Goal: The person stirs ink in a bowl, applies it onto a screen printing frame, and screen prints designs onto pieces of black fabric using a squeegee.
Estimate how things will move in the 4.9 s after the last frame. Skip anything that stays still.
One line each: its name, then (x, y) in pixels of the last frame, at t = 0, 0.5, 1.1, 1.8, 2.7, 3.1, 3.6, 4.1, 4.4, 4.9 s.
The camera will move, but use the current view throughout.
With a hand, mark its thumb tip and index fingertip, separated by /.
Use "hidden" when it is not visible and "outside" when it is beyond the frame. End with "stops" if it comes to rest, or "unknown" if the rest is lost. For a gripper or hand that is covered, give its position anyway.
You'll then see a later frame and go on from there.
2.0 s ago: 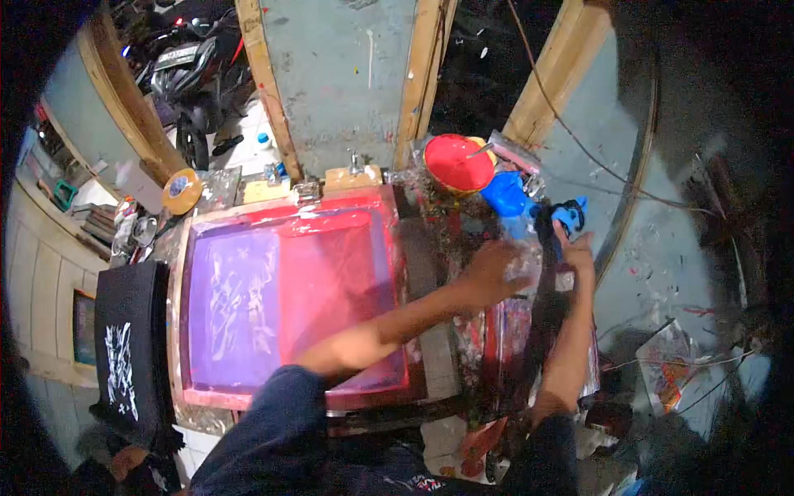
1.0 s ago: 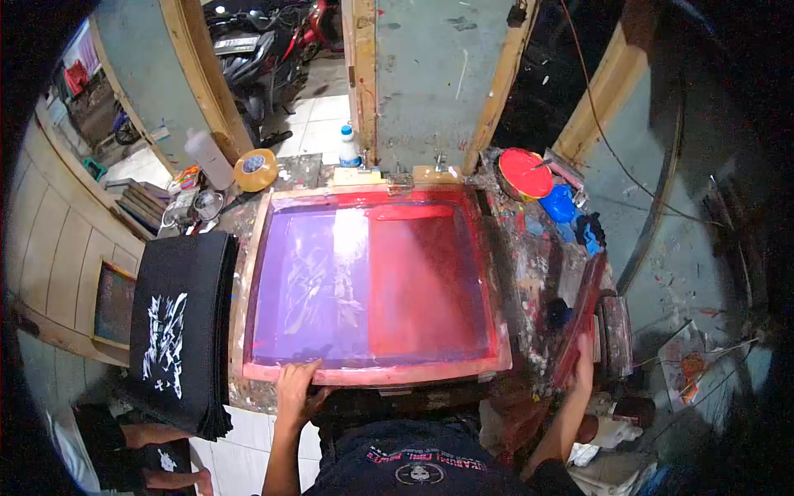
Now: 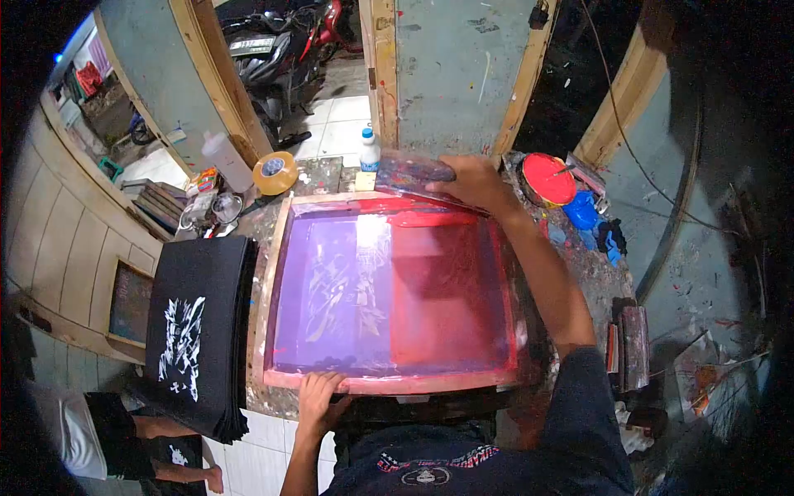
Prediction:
ink-stained wooden squeegee: (432, 181) (422, 194) (420, 201) (425, 209) (441, 369) (447, 383) (454, 380) (458, 136) (456, 88) hidden
purple and red screen printing frame: (390, 293) (390, 293) (390, 293) (391, 293) (386, 292) (388, 291) (384, 280) (376, 163) (380, 143) (379, 128)
left hand: (350, 397)/(342, 375) (351, 398)/(344, 376) (351, 398)/(346, 376) (351, 396)/(341, 375) (359, 395)/(342, 376) (357, 395)/(343, 380) (344, 394)/(321, 367) (374, 326)/(358, 313) (382, 334)/(368, 311) (179, 435)/(170, 418)
right hand: (432, 189)/(439, 165) (424, 204)/(428, 180) (423, 212)/(424, 186) (424, 217)/(429, 197) (451, 366)/(446, 356) (448, 388)/(447, 375) (441, 395)/(457, 355) (481, 200)/(495, 108) (481, 160)/(503, 72) (457, 111)/(451, 29)

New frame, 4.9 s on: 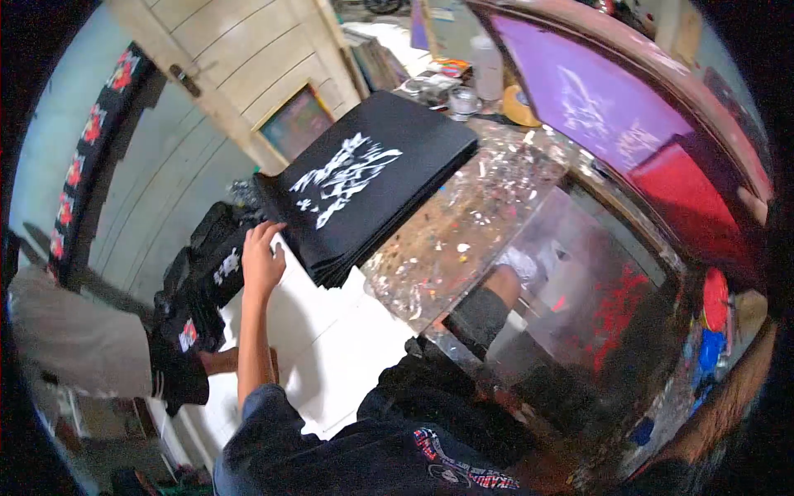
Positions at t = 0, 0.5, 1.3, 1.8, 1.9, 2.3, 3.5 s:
purple and red screen printing frame: (645, 143) (634, 137) (641, 142) (647, 142) (661, 142) (649, 147) (652, 140)
black printed fabric piece: (366, 167) (366, 167) (364, 170) (366, 173) (370, 179) (448, 244) (571, 316)
left hand: (275, 244)/(281, 224) (287, 245)/(297, 227) (291, 257)/(313, 236) (302, 243)/(334, 222) (316, 244)/(348, 225) (472, 339)/(512, 327) (509, 342)/(539, 291)

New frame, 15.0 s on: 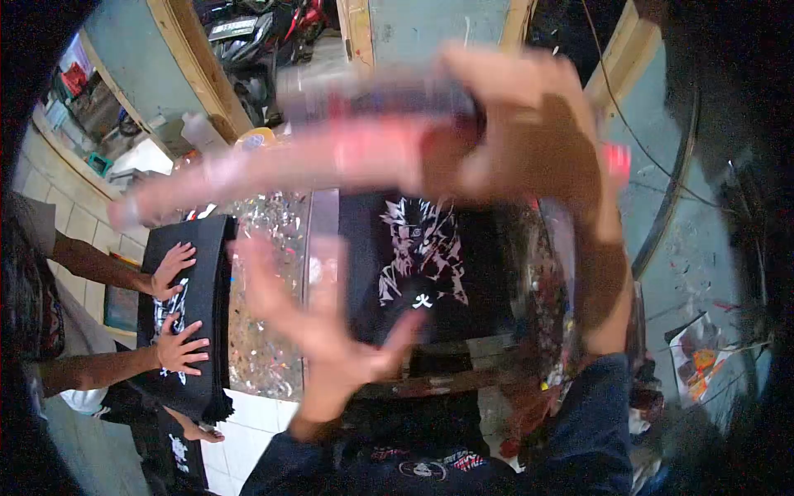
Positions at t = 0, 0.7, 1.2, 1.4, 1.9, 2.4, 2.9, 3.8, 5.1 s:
ink-stained wooden squeegee: (397, 94) (433, 345) (433, 345) (433, 345) (430, 342) (423, 337) (404, 194) (413, 272) (426, 316)
purple and red screen printing frame: (360, 155) (368, 257) (373, 256) (373, 257) (373, 256) (365, 262) stops
clear plastic sheet with red print: (510, 241) (536, 241) stops
left hand: (416, 300)/(363, 235) (359, 371)/(343, 349) (358, 374)/(348, 349) (358, 375)/(350, 349) (362, 374)/(350, 350) stops
right hand: (422, 157)/(449, 77) (434, 384)/(449, 363) (438, 391)/(452, 376) (442, 405)/(449, 390) (437, 355)/(431, 334) (440, 336)/(430, 318) (401, 204)/(412, 183) (415, 276)/(422, 264) (430, 319)/(431, 308)

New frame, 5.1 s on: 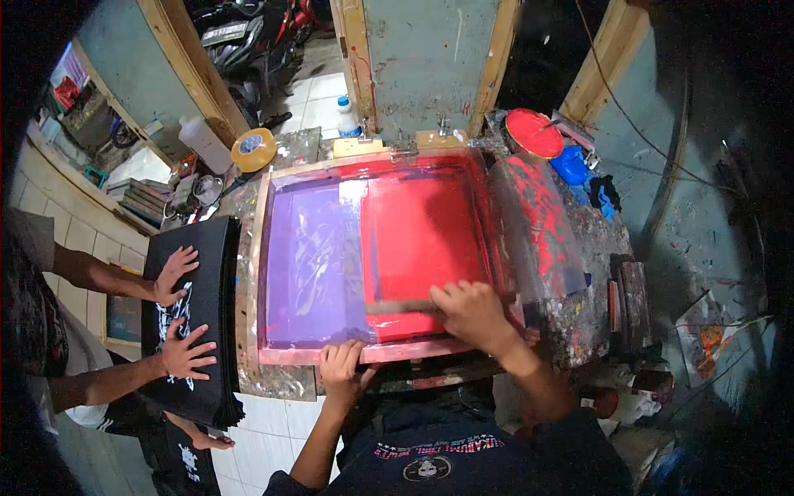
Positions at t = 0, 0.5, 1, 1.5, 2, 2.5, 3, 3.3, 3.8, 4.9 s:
ink-stained wooden squeegee: (437, 305) (444, 334) (447, 318) (408, 49) (402, 5) hidden hidden hidden hidden hidden
purple and red screen printing frame: (372, 257) (374, 254) (368, 254) (350, 122) (361, 97) (327, 91) (337, 82) (336, 75) (354, 65) hidden
clear plastic sheet with red print: (540, 226) (540, 226) (540, 226) (540, 226) (540, 226) (540, 226) (511, 221) (471, 228) (437, 246) (437, 246)
black printed fabric piece: hidden hidden hidden (427, 263) (438, 248) (247, 312) (173, 308) (173, 308) (173, 308) hidden
black printed fabric piece: (186, 319) (186, 319) (186, 319) (186, 319) (186, 319) (186, 319) (186, 319) (186, 319) (419, 270) hidden
left hand: (378, 365)/(362, 343) (380, 362)/(362, 344) (374, 354)/(344, 327) (516, 293)/(503, 256) (411, 321)/(419, 306) (159, 348)/(165, 337) (501, 289)/(507, 263) (457, 294)/(465, 268) (394, 328)/(372, 283) unknown
right hand: (441, 307)/(442, 296) (444, 357)/(446, 334) (440, 337)/(455, 301) (457, 127)/(476, 42) (442, 61)/outside (453, 17)/outside (433, 22)/outside (431, 20)/outside (426, 13)/outside unknown

